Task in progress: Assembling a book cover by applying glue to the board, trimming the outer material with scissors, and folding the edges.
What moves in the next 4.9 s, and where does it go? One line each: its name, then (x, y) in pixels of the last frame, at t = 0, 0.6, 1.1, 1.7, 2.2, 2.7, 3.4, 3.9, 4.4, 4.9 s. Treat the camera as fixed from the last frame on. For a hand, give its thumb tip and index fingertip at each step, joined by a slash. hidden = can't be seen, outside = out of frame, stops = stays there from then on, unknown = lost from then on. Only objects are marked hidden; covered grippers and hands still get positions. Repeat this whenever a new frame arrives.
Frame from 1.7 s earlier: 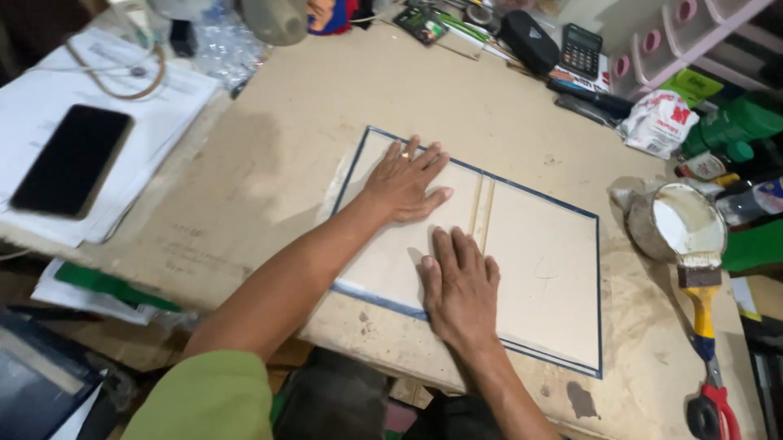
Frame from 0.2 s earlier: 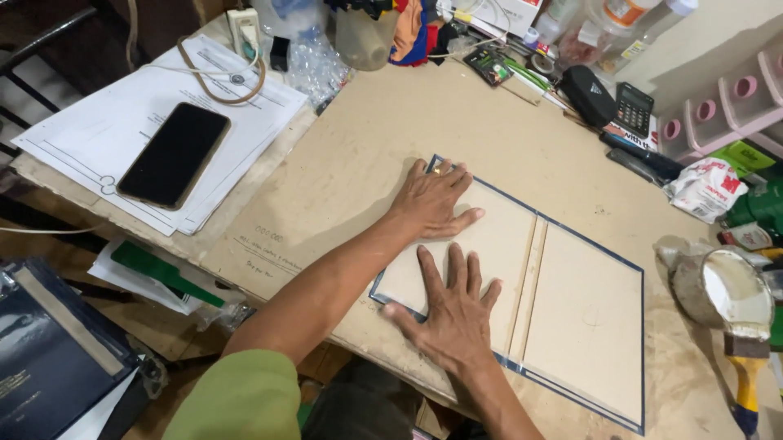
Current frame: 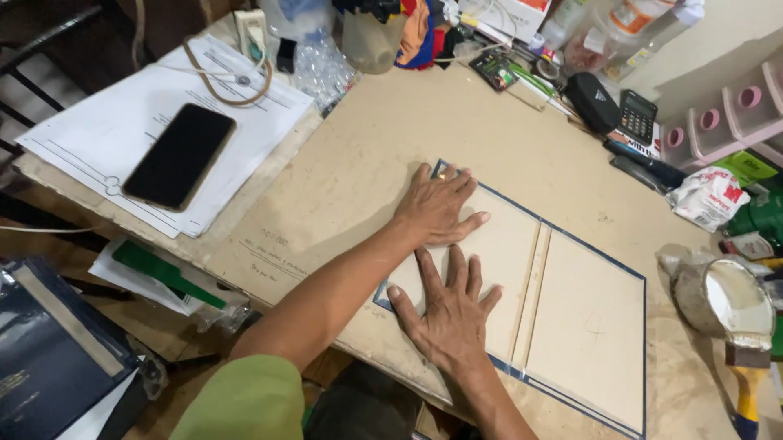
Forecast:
navy-edged cardboard book cover: (530, 297) (528, 296) (533, 295) (539, 292) (539, 293) (539, 295) (539, 292) (524, 291) (512, 334) (555, 273)
left hand: (486, 215)/(472, 184) (493, 203)/(471, 186) (498, 201)/(477, 182) (423, 314)/(414, 228) (509, 374)/(514, 289) (515, 360)/(511, 285) (506, 345)/(509, 290) (473, 190)/(475, 183) (403, 297)/(370, 307) (494, 429)/(473, 321)
right hand: (392, 289)/(418, 247) (383, 276)/(405, 240) (410, 261)/(411, 229) (524, 328)/(512, 306) (529, 375)/(538, 325) (530, 362)/(535, 320) (575, 362)/(579, 323) outside outside (615, 418)/(634, 406)

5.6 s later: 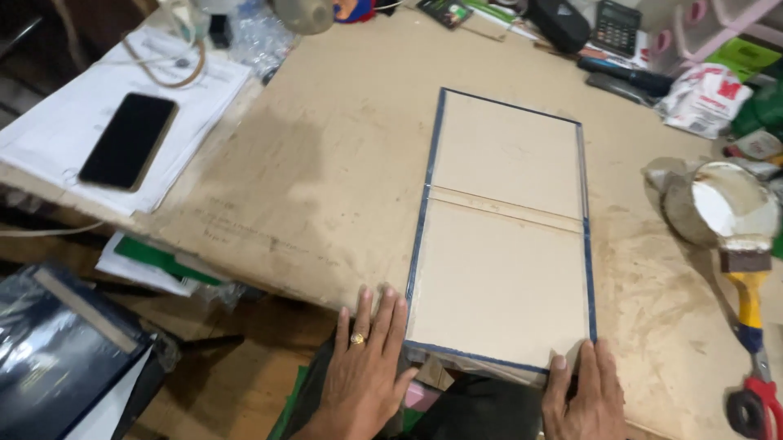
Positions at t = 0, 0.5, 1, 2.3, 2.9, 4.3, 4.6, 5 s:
navy-edged cardboard book cover: (505, 210) (503, 215) (506, 208) (449, 215) stops
left hand: (418, 371)/(402, 297) (402, 375)/(393, 306) (409, 360)/(406, 309) (496, 378)/(515, 330) (511, 356)/(524, 315) (508, 354)/(522, 312) (509, 352)/(522, 312) (509, 357)/(522, 304)
right hand: (559, 358)/(584, 345) (560, 368)/(591, 352) (551, 365)/(591, 349) (563, 209)/(577, 170) (537, 375)/(546, 347) (539, 371)/(545, 339) (540, 368)/(546, 332) (546, 388)/(529, 342)

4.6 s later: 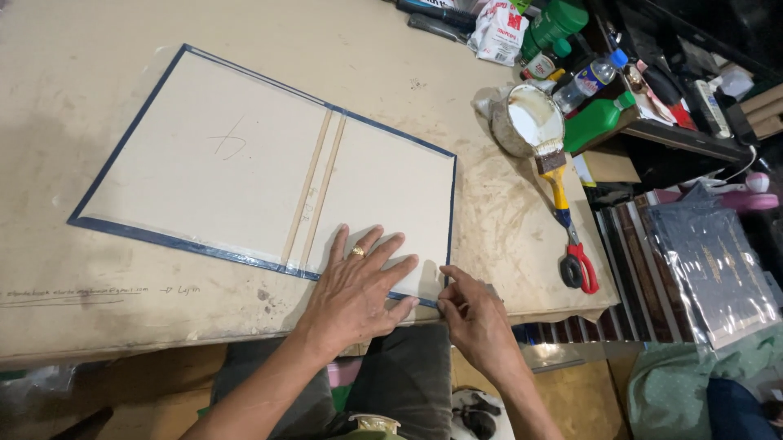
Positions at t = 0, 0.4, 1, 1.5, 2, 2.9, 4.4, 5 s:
left hand: (414, 300)/(415, 259) (415, 304)/(413, 252) (412, 295)/(405, 299) (405, 305)/(406, 251) (397, 285)/(400, 245) (365, 294)/(376, 276) (364, 286)/(359, 279) (350, 281)/(340, 279)
right hand: (442, 301)/(438, 269) (451, 317)/(428, 283) (438, 314)/(437, 305) (441, 299)/(441, 308) (439, 299)/(441, 307) (429, 307)/(432, 311) (438, 303)/(436, 307) (441, 298)/(437, 300)

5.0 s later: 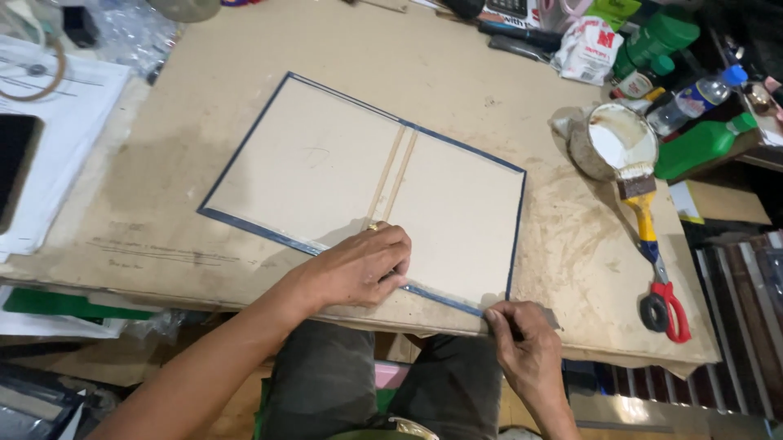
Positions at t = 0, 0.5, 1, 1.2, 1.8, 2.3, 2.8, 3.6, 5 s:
left hand: (403, 283)/(394, 280) (395, 287)/(385, 275) (421, 294)/(423, 236) (438, 301)/(451, 233) (455, 294)/(453, 228) (462, 292)/(459, 237) (475, 294)/(459, 235) (488, 303)/(477, 237) (406, 275)/(407, 223)
right hand: (493, 315)/(489, 317) (495, 318)/(492, 317) (493, 307)/(490, 314) (495, 306)/(491, 312) (517, 309)/(526, 289) (506, 295)/(507, 264) (477, 300)/(504, 258) (523, 295)/(519, 268) (415, 281)/(442, 233)

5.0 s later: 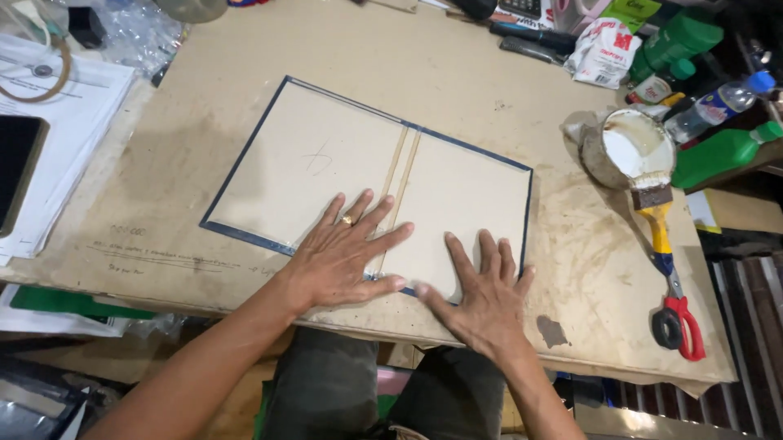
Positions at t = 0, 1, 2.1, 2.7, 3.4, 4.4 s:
navy-edged cardboard book cover: (393, 198) (400, 197) (394, 280) (458, 275) (439, 339) (462, 351)
left hand: (408, 284)/(411, 230) (445, 292)/(421, 224) (430, 396)/(448, 365) (328, 263)/(354, 225) (349, 299)/(373, 272) (358, 303)/(361, 250)
right hand: (418, 290)/(447, 240) (472, 267)/(468, 233) (588, 262)/(568, 252) (562, 243)/(545, 224) (334, 239)/(340, 236) (342, 228)/(355, 242)

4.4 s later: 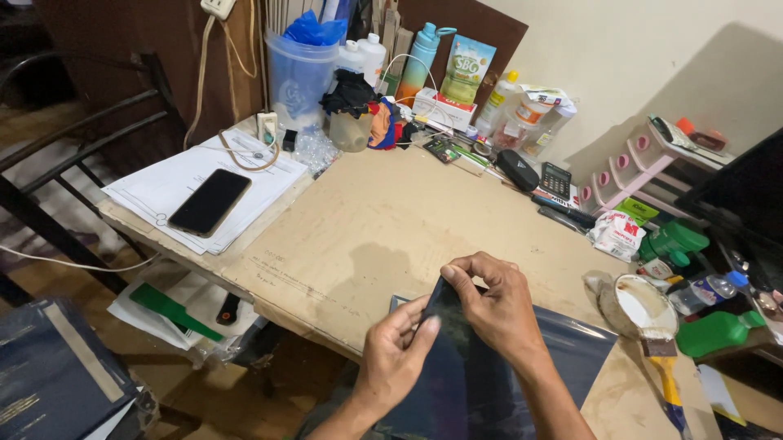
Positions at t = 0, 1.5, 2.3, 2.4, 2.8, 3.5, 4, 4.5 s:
navy-edged cardboard book cover: (502, 373) (504, 369) (462, 271) (443, 257) (439, 291) stops
left hand: (437, 322)/(439, 296) (432, 390)/(414, 409) (412, 308)/(433, 295) (406, 300)/(441, 295) (459, 397)/(467, 337) (501, 389)/(499, 352) (514, 398)/(503, 349) (472, 408)/(464, 380)
right hand: (444, 268)/(445, 283) (457, 279)/(456, 287) (565, 330)/(558, 313) (576, 379)/(573, 364) (549, 429)/(547, 409) (498, 408)/(504, 370) (508, 414)/(506, 379) (545, 316)/(539, 313)

